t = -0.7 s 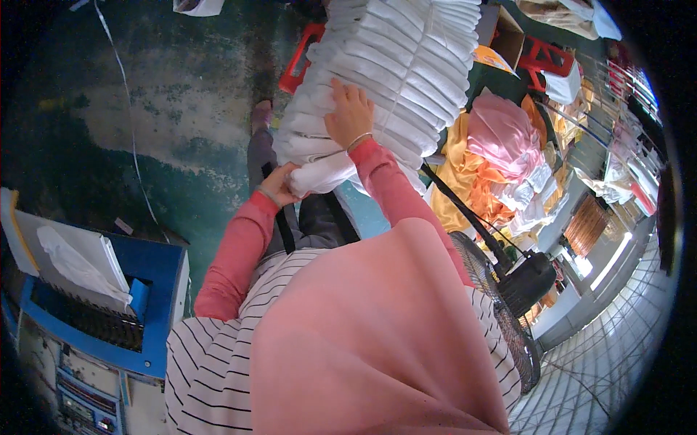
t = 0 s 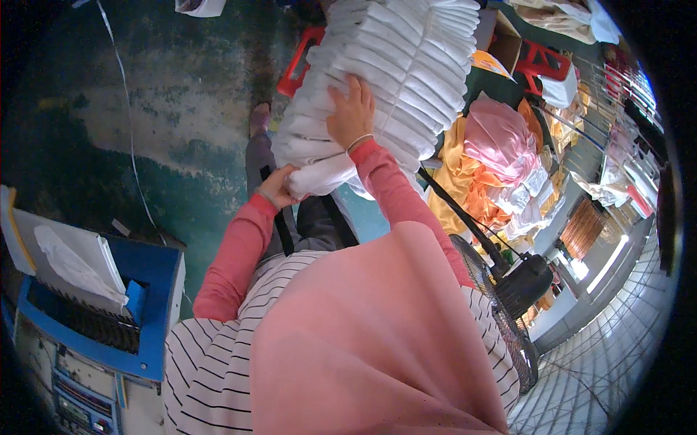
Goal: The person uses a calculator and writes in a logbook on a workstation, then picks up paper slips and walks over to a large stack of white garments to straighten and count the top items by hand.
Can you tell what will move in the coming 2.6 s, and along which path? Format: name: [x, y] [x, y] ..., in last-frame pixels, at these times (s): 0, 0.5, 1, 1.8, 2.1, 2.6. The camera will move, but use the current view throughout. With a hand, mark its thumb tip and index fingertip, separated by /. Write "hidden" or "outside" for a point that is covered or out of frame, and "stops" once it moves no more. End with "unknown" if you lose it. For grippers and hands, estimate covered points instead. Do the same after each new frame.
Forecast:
left hand: [295, 168]/[302, 167] [291, 135]/[277, 120] [342, 101]/[336, 84] [337, 104]/[334, 88] stops
right hand: [339, 111]/[331, 88] [346, 111]/[340, 94] [356, 98]/[350, 79] [360, 103]/[358, 81] [364, 91]/[358, 79] [367, 72]/[369, 52]

